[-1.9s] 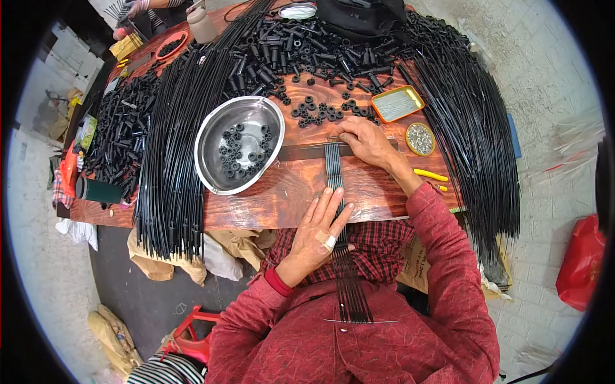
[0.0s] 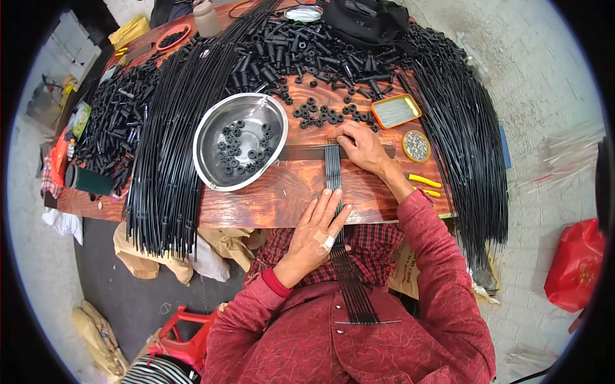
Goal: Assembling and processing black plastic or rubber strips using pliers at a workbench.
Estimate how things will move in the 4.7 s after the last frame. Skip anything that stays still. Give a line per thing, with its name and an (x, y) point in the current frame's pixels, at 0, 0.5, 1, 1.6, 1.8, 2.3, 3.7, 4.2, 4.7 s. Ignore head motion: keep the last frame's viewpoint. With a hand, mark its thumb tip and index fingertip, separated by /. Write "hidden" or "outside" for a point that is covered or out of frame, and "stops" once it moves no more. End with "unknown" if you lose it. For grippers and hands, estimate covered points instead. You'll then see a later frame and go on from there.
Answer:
right hand: (340, 138)/(338, 135) (339, 139)/(334, 137) (346, 142)/(335, 140) (343, 142)/(334, 141) (342, 142)/(334, 141) (341, 142)/(334, 140) (344, 140)/(339, 139) (343, 142)/(339, 142) (344, 146)/(342, 147)

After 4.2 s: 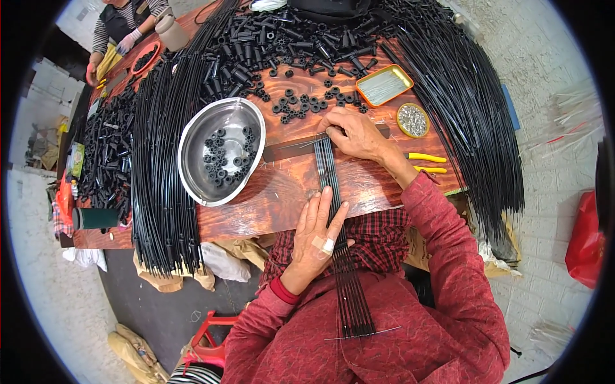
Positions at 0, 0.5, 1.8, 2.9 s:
wired bundle of black strips: (339, 236) (341, 239) (361, 184) (343, 231)
right hand: (331, 129)/(326, 130) (333, 134)/(330, 135) (349, 109)/(345, 110) (327, 127)/(325, 126)

